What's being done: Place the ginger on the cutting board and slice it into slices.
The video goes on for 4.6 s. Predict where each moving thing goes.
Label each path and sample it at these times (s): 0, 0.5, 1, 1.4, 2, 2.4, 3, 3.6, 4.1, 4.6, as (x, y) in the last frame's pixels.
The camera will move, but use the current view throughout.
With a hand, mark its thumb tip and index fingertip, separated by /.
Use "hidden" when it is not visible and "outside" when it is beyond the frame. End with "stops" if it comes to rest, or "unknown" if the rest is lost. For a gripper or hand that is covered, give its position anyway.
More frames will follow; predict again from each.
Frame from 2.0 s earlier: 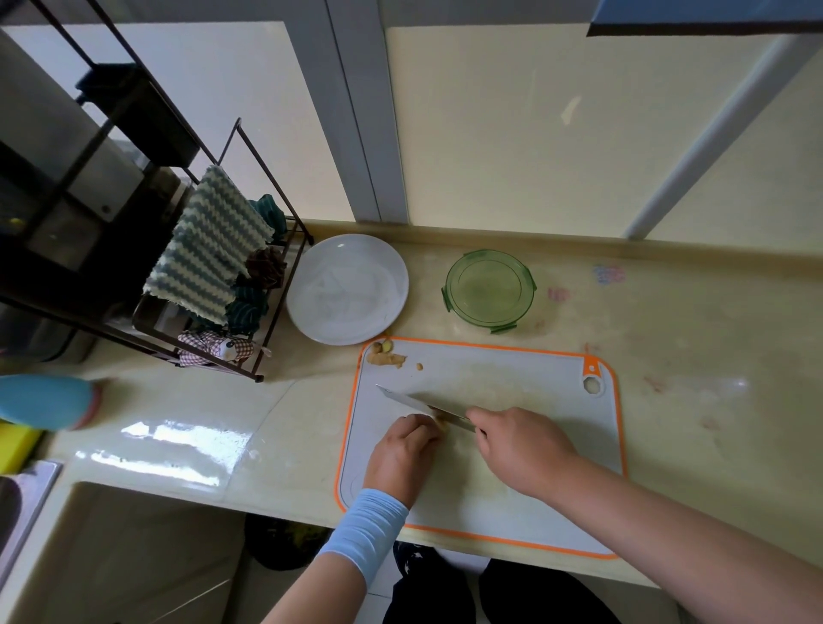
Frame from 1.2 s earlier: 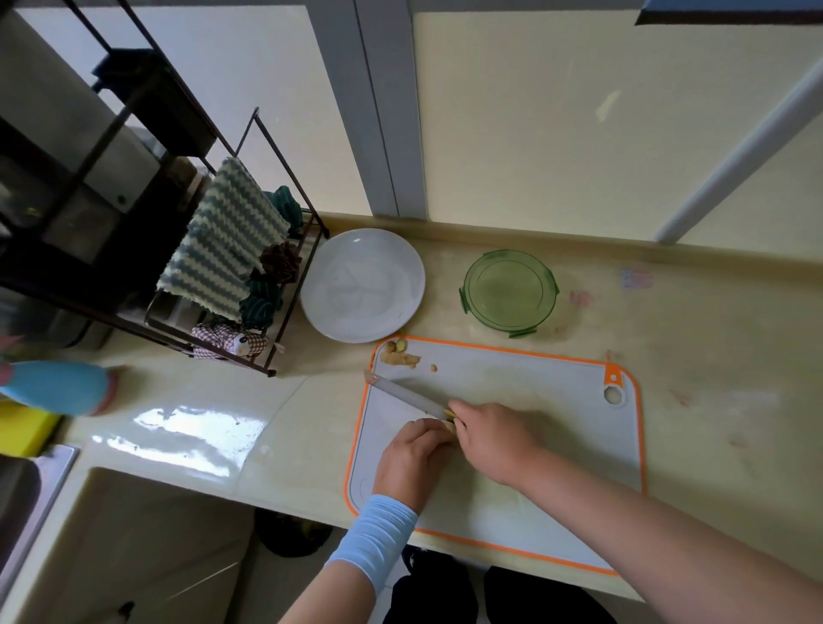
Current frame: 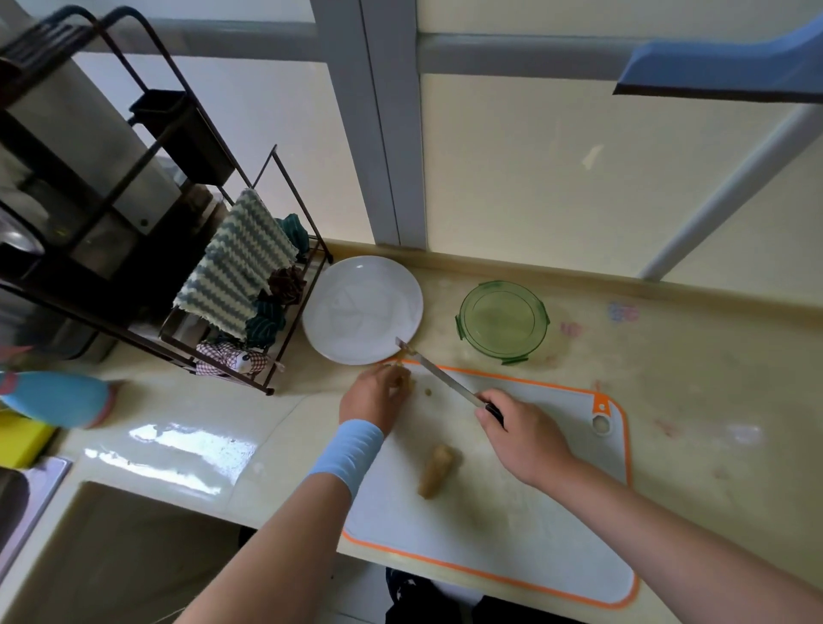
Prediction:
kitchen knife with black handle: (450, 381) (453, 419) (448, 457) (444, 461) (433, 465) (438, 465) (433, 458) (440, 458) (429, 451) (445, 471)
ginger root: (436, 471) (433, 473) (433, 484) (444, 481) (444, 487) hidden hidden (446, 480) (447, 479) hidden
left hand: (409, 385)/(411, 376) (435, 452)/(423, 444) (441, 480)/(429, 470) (446, 482)/(445, 476) (437, 495)/(447, 481) (436, 492)/(449, 479) (438, 486)/(446, 480) (441, 485)/(447, 480) (437, 489)/(444, 482) (436, 490)/(446, 476)
right hand: (479, 407)/(476, 398) (488, 442)/(485, 438) (487, 479)/(492, 491) (482, 487)/(484, 489) (476, 505)/(464, 484) (486, 500)/(472, 480) (485, 494)/(475, 486) (482, 491)/(487, 495) (469, 491)/(461, 477) (494, 512)/(483, 497)

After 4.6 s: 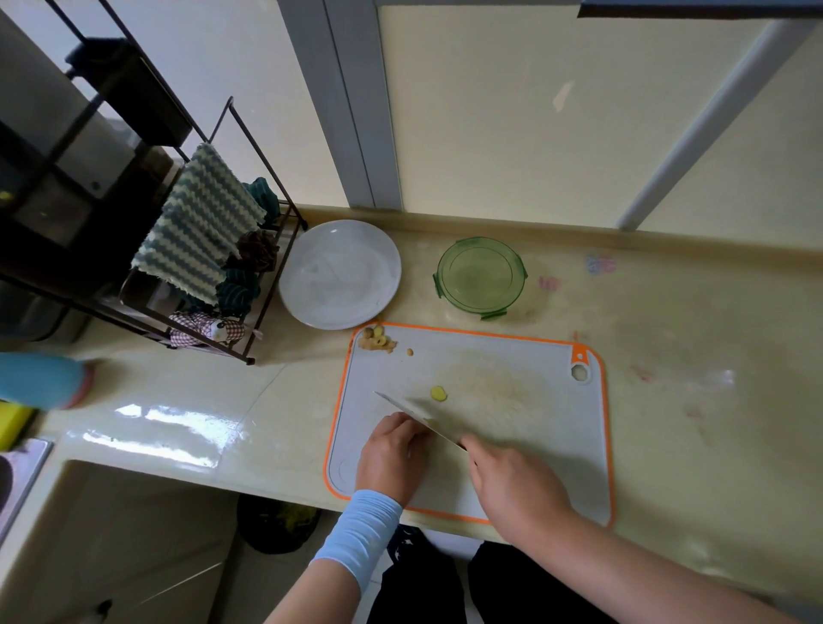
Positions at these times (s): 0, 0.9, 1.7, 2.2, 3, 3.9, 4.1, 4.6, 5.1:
kitchen knife with black handle: (427, 423) (425, 417) (412, 409) (425, 424) (419, 416) (401, 400) (427, 414) (418, 386) (418, 423)
right hand: (475, 458)/(465, 445) (474, 451)/(470, 451) (454, 440)/(453, 436) (475, 458)/(469, 453) (465, 445)/(463, 450) (437, 425)/(447, 428) (465, 446)/(477, 450) (455, 412)/(467, 421) (462, 454)/(462, 447)

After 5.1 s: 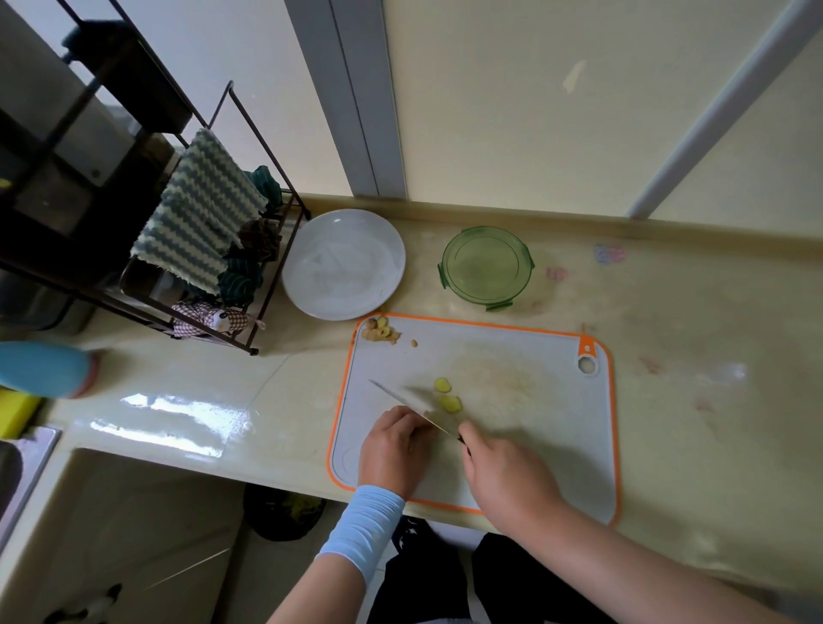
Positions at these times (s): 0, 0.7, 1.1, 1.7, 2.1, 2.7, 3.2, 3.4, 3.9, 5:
kitchen knife with black handle: (422, 414) (429, 410) (427, 409) (414, 397) (412, 399) (425, 379) (424, 417) (427, 420) (427, 418) (414, 399)
right hand: (466, 446)/(465, 439) (471, 438)/(475, 443) (468, 437)/(473, 442) (454, 426)/(458, 427) (449, 425)/(453, 427) (459, 409)/(468, 417) (482, 482)/(476, 463) (486, 461)/(472, 444) (483, 456)/(473, 443) (453, 429)/(455, 432)

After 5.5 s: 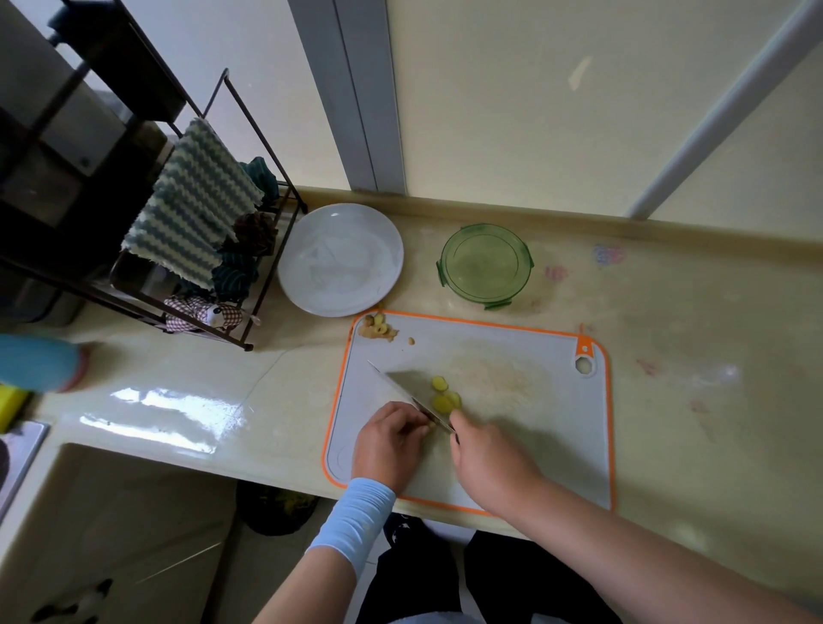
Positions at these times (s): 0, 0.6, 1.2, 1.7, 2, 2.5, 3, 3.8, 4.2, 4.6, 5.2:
kitchen knife with black handle: (417, 401) (403, 388) (400, 403) (418, 418) (418, 417) (417, 413) (423, 409) (425, 411) (401, 396) (426, 407) (418, 416)
right hand: (455, 432)/(459, 436) (441, 415)/(446, 419) (467, 481)/(463, 458) (481, 465)/(464, 449) (477, 456)/(470, 456) (473, 450)/(472, 455) (464, 439)/(468, 447) (468, 442)/(473, 450) (442, 425)/(444, 424) (467, 436)/(476, 444) (470, 456)/(465, 455)

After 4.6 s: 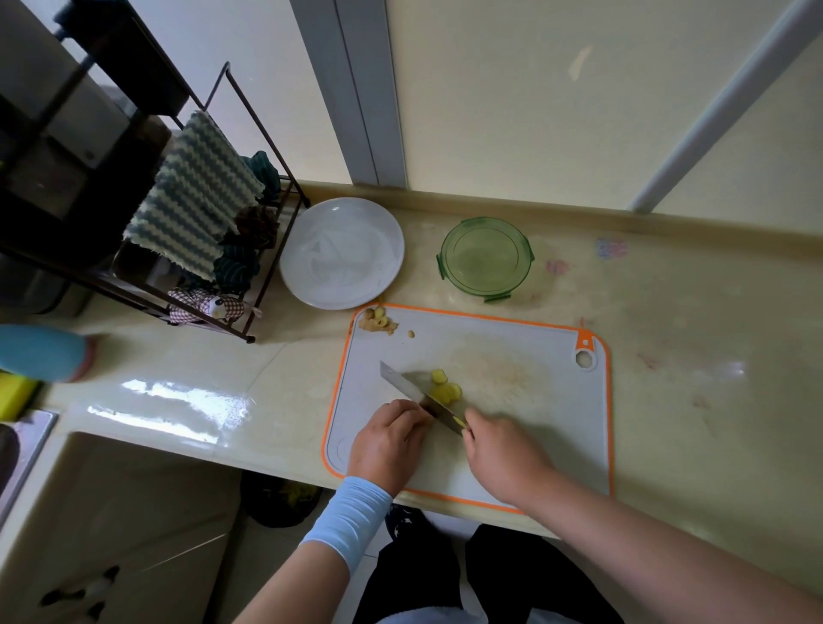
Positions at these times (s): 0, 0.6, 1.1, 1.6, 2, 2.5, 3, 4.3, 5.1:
right hand: (465, 428)/(474, 436) (467, 447)/(463, 446) (472, 441)/(474, 447) (463, 430)/(471, 439) (468, 436)/(477, 446) (451, 426)/(460, 433) (453, 429)/(461, 436) (466, 441)/(473, 449) (463, 437)/(473, 445)

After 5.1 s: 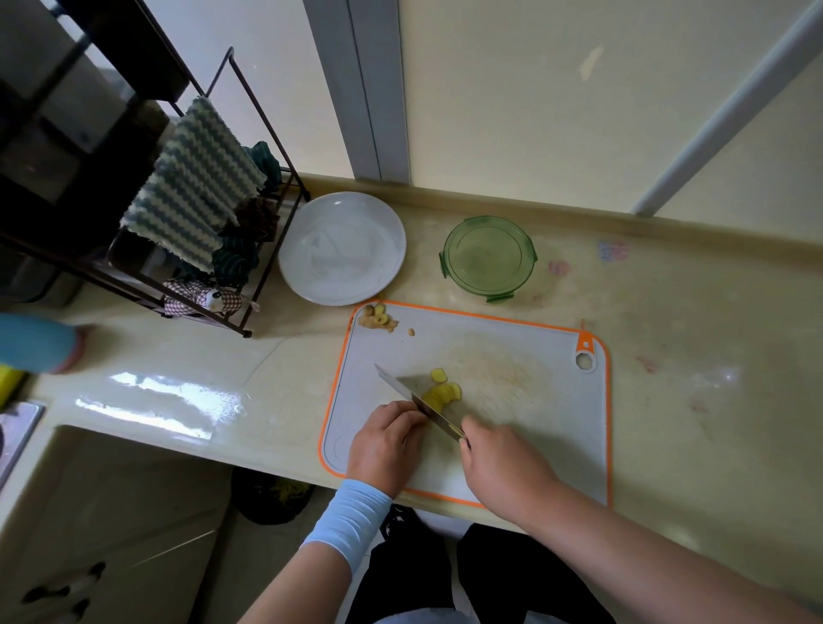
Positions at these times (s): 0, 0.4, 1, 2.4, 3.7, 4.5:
kitchen knife with black handle: (422, 405) (417, 401) (427, 411) (421, 410) (405, 395) (424, 407)
right hand: (463, 437)/(473, 445) (459, 434)/(469, 442) (467, 442)/(478, 451) (464, 440)/(472, 448) (445, 423)/(452, 429) (462, 439)/(474, 449)

